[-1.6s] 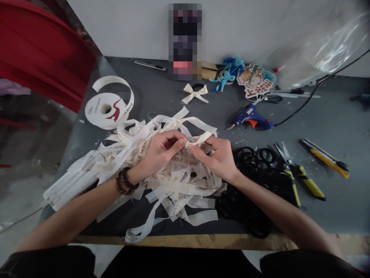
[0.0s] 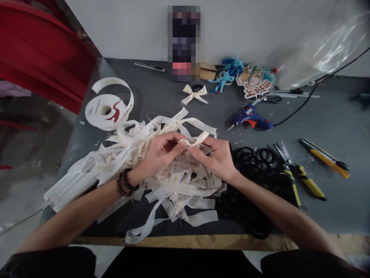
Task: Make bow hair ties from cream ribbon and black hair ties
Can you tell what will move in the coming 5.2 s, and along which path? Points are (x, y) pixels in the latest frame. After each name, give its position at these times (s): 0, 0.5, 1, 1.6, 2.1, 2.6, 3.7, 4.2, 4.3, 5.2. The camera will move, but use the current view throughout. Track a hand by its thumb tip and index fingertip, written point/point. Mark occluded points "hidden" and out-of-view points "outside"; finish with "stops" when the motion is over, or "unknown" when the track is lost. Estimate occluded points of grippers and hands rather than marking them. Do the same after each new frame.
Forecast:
left hand: (188, 145)/(186, 147) (187, 144)/(191, 136) (187, 147)/(191, 148) (182, 145)/(182, 148) (192, 150)/(189, 148) (191, 150)/(190, 150) (194, 153)/(190, 141) (190, 147)/(187, 145) (189, 147)/(187, 145) (188, 145)/(184, 143)
right hand: (189, 149)/(195, 154) (193, 147)/(199, 152) (196, 151)/(195, 152) (196, 150)/(195, 152) (197, 149)/(195, 149) (199, 149)/(195, 149) (197, 146)/(196, 147) stops

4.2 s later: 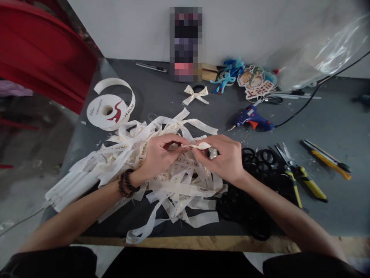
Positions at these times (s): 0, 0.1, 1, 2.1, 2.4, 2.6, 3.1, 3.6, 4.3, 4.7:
left hand: (191, 147)/(189, 145) (191, 147)/(188, 146) (189, 146)/(185, 143) (183, 137)/(184, 125) (185, 141)/(186, 129) (187, 140)/(183, 127) (190, 149)/(185, 126) (190, 148)/(186, 127) (187, 142)/(186, 125) (191, 149)/(183, 125)

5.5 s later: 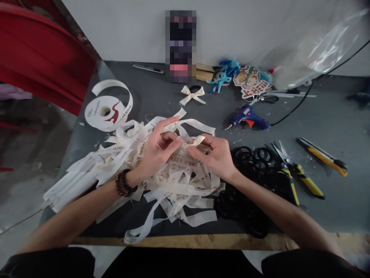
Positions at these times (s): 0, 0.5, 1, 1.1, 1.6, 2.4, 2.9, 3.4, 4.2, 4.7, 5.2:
left hand: (182, 141)/(178, 119) (191, 157)/(185, 145) (185, 148)/(187, 145) (185, 146)/(187, 144) (190, 153)/(187, 147) (193, 158)/(187, 155) (192, 153)/(185, 149) (191, 155)/(187, 156) (192, 151)/(181, 156) (181, 142)/(184, 131) (185, 143)/(182, 140)
right hand: (188, 147)/(193, 150) (191, 151)/(200, 159) (189, 148)/(192, 146) (191, 146)/(191, 144) (194, 148)/(193, 149) (198, 145)/(192, 146) (198, 144)/(195, 145) (196, 145)/(194, 148) (195, 146)/(193, 148) (196, 144)/(194, 144) (189, 145)/(191, 135)

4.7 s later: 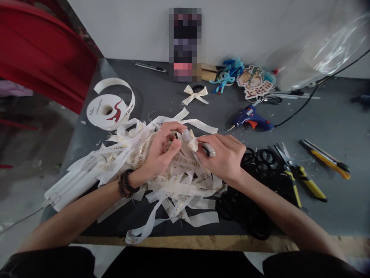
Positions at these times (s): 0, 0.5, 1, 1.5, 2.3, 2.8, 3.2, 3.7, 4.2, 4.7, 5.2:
left hand: (185, 143)/(188, 132) (189, 143)/(186, 141) (192, 151)/(191, 147) (193, 150)/(190, 150) (191, 147)/(187, 146) (189, 146)/(189, 144) (192, 152)/(190, 143) (192, 150)/(190, 146) (194, 154)/(192, 152) (186, 141)/(184, 140) (181, 143)/(188, 144)
right hand: (199, 145)/(198, 144) (192, 145)/(195, 136) (195, 141)/(197, 143) (196, 144)/(197, 133) (200, 143)/(197, 138) (191, 151)/(193, 136) (195, 149)/(195, 138) (198, 149)/(194, 139) (198, 149)/(193, 143) (209, 147)/(208, 128) (193, 146)/(200, 130)

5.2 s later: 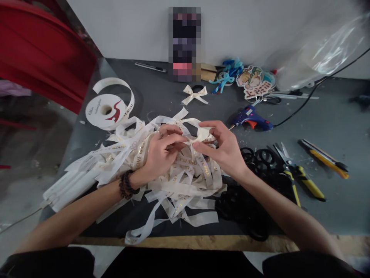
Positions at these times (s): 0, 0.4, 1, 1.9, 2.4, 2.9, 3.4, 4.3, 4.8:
left hand: (181, 143)/(188, 144) (189, 145)/(188, 143) (183, 143)/(188, 144) (190, 147)/(189, 147) (193, 153)/(189, 153) (193, 151)/(188, 152) (188, 141)/(184, 136) (188, 145)/(181, 115) (187, 144)/(183, 120)
right hand: (193, 145)/(200, 130) (195, 143)/(202, 145) (193, 145)/(197, 146) (193, 147)/(193, 145) (196, 146)/(193, 144) (193, 147)/(196, 149) stops

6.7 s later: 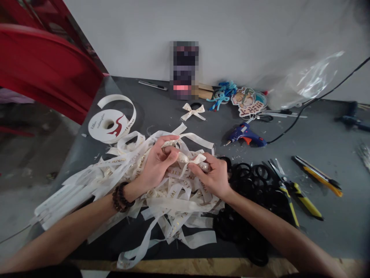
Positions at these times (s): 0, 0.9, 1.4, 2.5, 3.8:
left hand: (181, 155)/(179, 139) (194, 171)/(191, 146) (194, 178)/(194, 145) (191, 168)/(187, 146) (191, 169)/(189, 168)
right hand: (189, 165)/(194, 167) (197, 160)/(195, 162) (199, 160)/(198, 159) (194, 160)/(193, 158) (198, 160)/(195, 158)

